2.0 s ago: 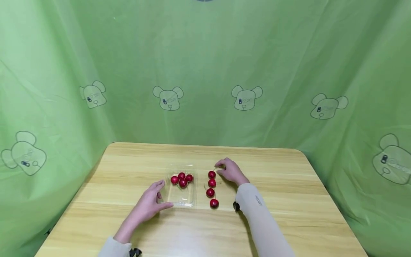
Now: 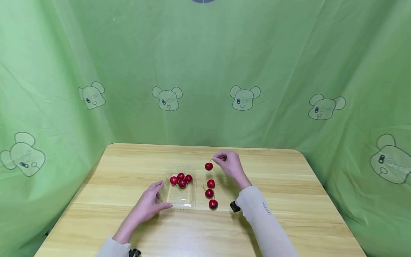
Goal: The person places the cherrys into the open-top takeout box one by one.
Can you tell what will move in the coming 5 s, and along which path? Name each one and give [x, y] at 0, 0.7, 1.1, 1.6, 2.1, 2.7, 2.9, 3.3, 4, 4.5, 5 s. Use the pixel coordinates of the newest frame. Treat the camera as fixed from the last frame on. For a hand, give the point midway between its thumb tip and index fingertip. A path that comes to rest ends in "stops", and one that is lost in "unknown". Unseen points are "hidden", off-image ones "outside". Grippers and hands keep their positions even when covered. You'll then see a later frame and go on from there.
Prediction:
red cherry: [209, 166] [200, 169] [190, 172] [188, 178] [188, 181] [188, 184] [188, 185] stops
right hand: [223, 158] [214, 160] [205, 163] [201, 170] [199, 174] [199, 175] [199, 175] [202, 174] [225, 176] [226, 194] [226, 195]

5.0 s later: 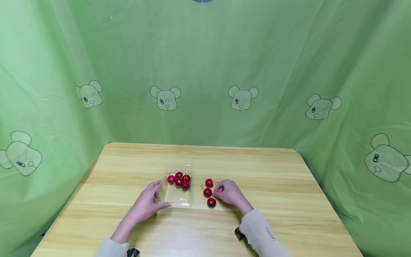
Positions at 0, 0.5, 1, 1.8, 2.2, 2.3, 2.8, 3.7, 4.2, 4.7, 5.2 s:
red cherry: [211, 203] [212, 202] [213, 203] [212, 203] [212, 203] [212, 203] [213, 202] [215, 197] [209, 191] [198, 188] [185, 187]
right hand: [224, 194] [223, 194] [225, 194] [229, 195] [231, 197] [231, 198] [233, 199] [232, 194] [227, 188] [216, 186] [202, 184]

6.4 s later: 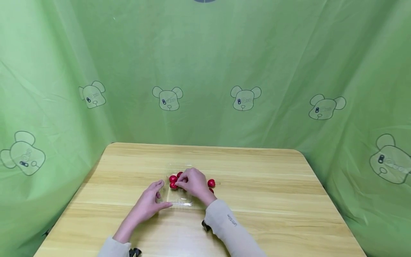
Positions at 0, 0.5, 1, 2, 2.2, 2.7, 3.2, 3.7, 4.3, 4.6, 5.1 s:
red cherry: [211, 183] [211, 183] [211, 183] [211, 183] [211, 183] [211, 183] [211, 182] [211, 178] [208, 173] [206, 172] [196, 174]
right hand: [187, 183] [187, 182] [189, 183] [228, 176] [229, 179] [228, 182] [228, 182] [228, 179] [226, 174] [223, 174] [214, 175]

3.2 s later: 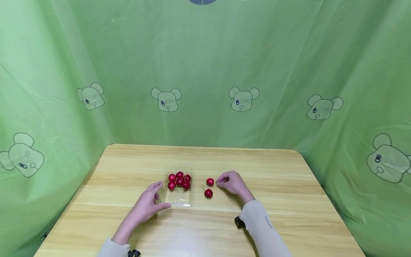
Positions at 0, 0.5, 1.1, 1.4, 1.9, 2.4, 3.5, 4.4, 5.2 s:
red cherry: [210, 182] [210, 179] [207, 174] [205, 173] [195, 175] [185, 179] [179, 186] [181, 190] [182, 192]
right hand: [227, 182] [227, 180] [224, 175] [222, 174] [212, 176] [202, 179] [194, 184] [194, 185] [208, 175]

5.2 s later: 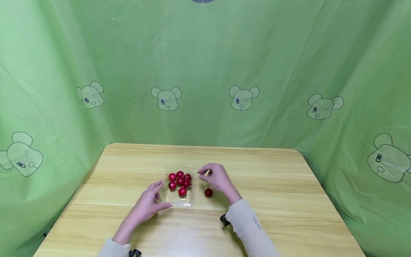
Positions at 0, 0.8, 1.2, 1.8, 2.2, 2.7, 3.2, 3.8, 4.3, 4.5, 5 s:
red cherry: [209, 193] [209, 193] [209, 193] [209, 196] [209, 196] [209, 196] [206, 191] [203, 187] [200, 184] [199, 184] [193, 185]
right hand: [209, 175] [214, 180] [211, 182] [221, 186] [225, 188] [225, 189] [225, 186] [223, 182] [220, 179] [219, 179] [213, 180]

